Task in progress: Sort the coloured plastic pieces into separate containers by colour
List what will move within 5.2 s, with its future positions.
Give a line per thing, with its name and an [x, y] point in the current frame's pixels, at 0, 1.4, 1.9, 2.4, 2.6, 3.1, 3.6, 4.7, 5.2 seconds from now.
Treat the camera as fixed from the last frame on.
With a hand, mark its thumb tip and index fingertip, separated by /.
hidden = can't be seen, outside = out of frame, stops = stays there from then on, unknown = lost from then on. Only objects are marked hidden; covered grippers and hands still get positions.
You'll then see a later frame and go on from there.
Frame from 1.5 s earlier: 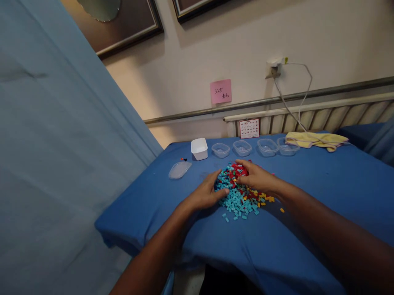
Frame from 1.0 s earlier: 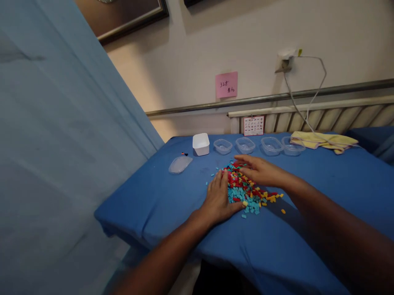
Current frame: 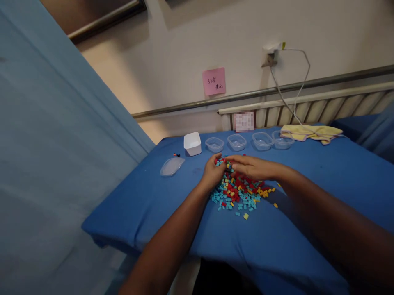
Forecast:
pile of coloured plastic pieces: [238, 188] [229, 190] [230, 187] [229, 189] [226, 190] [226, 186] [232, 184] [230, 189] [230, 191]
left hand: [226, 163]/[222, 154] [214, 178]/[214, 163] [210, 173]/[217, 167] [208, 166]/[214, 162] [204, 165]/[212, 162] [217, 175]/[225, 172] [219, 197]/[218, 179] [201, 167]/[202, 163] [199, 164]/[197, 160]
right hand: [231, 167]/[221, 161] [213, 169]/[214, 161] [227, 159]/[229, 166] [215, 160]/[219, 170] [209, 169]/[212, 176] [231, 210]/[224, 193] [254, 180]/[252, 168] [234, 164]/[230, 164] [245, 172]/[239, 170]

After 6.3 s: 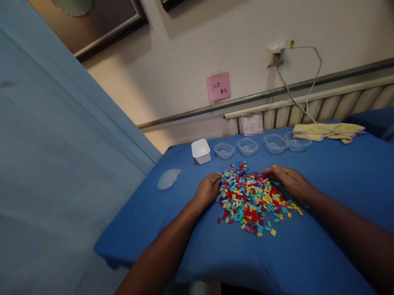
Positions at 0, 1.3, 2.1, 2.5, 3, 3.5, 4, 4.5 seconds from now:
pile of coloured plastic pieces: [251, 197] [244, 204] [236, 186] [238, 188] [244, 188] [238, 186] [244, 195] [256, 191]
left hand: [218, 180]/[223, 179] [220, 163]/[234, 164] [213, 161]/[230, 168] [216, 162]/[233, 163] [227, 166]/[233, 168] [215, 160]/[227, 165] [240, 180]/[243, 174] [260, 234]/[257, 197]

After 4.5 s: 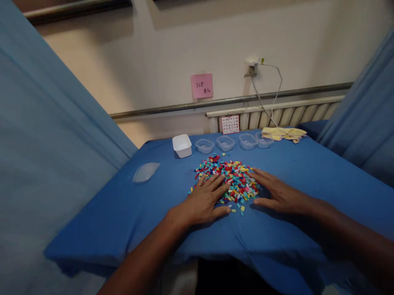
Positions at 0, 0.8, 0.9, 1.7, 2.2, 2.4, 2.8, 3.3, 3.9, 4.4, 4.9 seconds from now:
pile of coloured plastic pieces: [230, 179] [221, 180] [221, 178] [223, 179] [222, 180] [223, 180] [223, 180] [223, 184] [222, 180] [221, 181] [222, 186]
left hand: [232, 212]/[231, 185] [210, 171]/[202, 163] [209, 165]/[204, 162] [216, 148]/[216, 152] [225, 146]/[226, 151] [227, 148]/[229, 155] [233, 150]/[234, 161] [223, 159]/[229, 162] [211, 146]/[210, 147] [224, 202]/[218, 168] [216, 175]/[213, 160]
right hand: [255, 204]/[247, 177] [219, 178]/[209, 161] [226, 170]/[219, 157] [243, 155]/[237, 156] [240, 153]/[236, 159] [240, 154]/[234, 157] [238, 156]/[233, 155] [227, 168]/[222, 160] [236, 156]/[229, 158] [223, 186]/[219, 168] [213, 171]/[211, 163]

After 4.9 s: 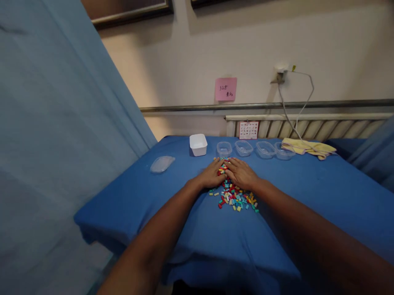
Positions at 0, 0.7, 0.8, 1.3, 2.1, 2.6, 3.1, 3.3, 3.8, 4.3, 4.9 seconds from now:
pile of coloured plastic pieces: [232, 188] [233, 179] [234, 177] [232, 173] [231, 176] [231, 178] [236, 179] [234, 174] [235, 173] [232, 173] [232, 176]
left hand: [227, 177]/[226, 161] [242, 216]/[241, 183] [241, 206]/[240, 179] [234, 178]/[233, 163] [231, 186]/[231, 171] [223, 164]/[218, 159] [223, 162]/[222, 162] [246, 205]/[244, 177] [227, 177]/[224, 170] [219, 181]/[212, 188] [217, 173]/[220, 169]
right hand: [226, 172]/[224, 163] [247, 205]/[243, 179] [241, 205]/[239, 178] [233, 177]/[229, 164] [238, 185]/[234, 171] [239, 183]/[237, 170] [252, 169]/[249, 162] [258, 180]/[260, 182] [254, 182]/[260, 186] [243, 196]/[241, 202] [254, 168]/[254, 179]

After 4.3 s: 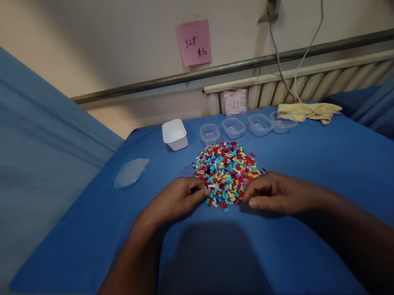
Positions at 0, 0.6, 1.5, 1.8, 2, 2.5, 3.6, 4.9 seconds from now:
small black piece: hidden hidden hidden [177, 157] [170, 159] [144, 139] stops
left hand: [210, 190]/[202, 200] [206, 175]/[209, 167] [192, 160]/[191, 157] [180, 161]/[179, 156] [173, 162]/[173, 159] [173, 154]/[172, 153] [183, 143]/[191, 150] [194, 147]/[198, 153]
right hand: [247, 212]/[245, 214] [254, 161]/[255, 173] [263, 147]/[264, 158] [263, 149]/[265, 160] [262, 150]/[263, 161] [261, 151]/[262, 161] [262, 146]/[261, 149] [265, 169]/[253, 170]

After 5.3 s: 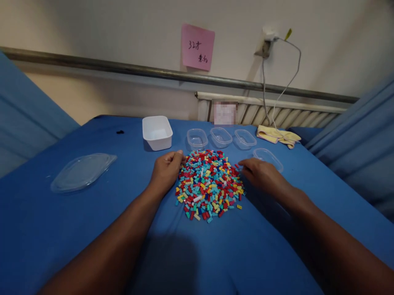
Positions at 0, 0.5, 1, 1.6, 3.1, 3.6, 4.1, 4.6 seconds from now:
right hand: [243, 173]/[236, 170] [243, 172]/[234, 169] [239, 167]/[231, 167] [261, 157]/[259, 154] [262, 155]/[261, 151] [242, 174]/[233, 171] [244, 184]/[231, 177] [244, 175]/[237, 172]

